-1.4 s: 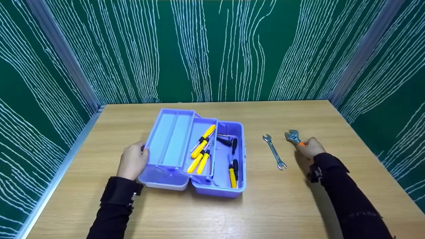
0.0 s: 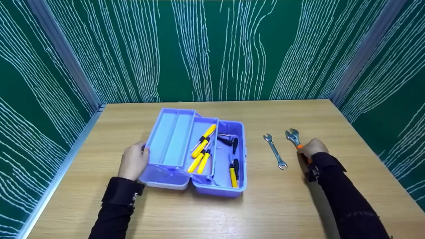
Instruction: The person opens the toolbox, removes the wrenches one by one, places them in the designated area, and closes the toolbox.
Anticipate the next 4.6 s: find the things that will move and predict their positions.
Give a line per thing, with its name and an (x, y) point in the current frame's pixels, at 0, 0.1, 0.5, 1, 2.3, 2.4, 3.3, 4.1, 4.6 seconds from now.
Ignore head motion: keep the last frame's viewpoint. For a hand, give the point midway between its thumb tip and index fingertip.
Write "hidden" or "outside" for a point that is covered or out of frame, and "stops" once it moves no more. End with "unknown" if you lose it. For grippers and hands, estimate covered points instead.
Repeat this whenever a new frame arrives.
purple toolbox with white lid: (197, 153) (197, 153) (197, 153) (197, 153) (197, 153) (197, 153) (198, 151) (201, 148) (209, 148)
left hand: (157, 144) (157, 144) (157, 144) (156, 145) (158, 159) (158, 159) (155, 152) (165, 133) (185, 128)
right hand: (309, 151) (309, 146) (286, 125) (248, 147) stops

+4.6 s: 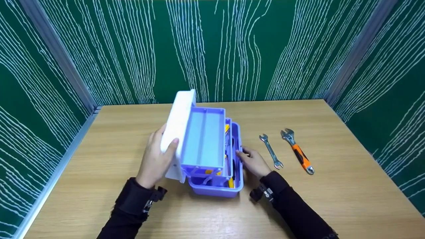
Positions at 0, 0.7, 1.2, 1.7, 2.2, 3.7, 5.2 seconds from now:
purple toolbox with white lid: (206, 149) (211, 148) (214, 150) (216, 152) stops
left hand: (181, 130) (227, 140) (247, 154) (252, 162) stops
right hand: (245, 147) (248, 147) (248, 147) (249, 147) (252, 147) (262, 148) (250, 147)

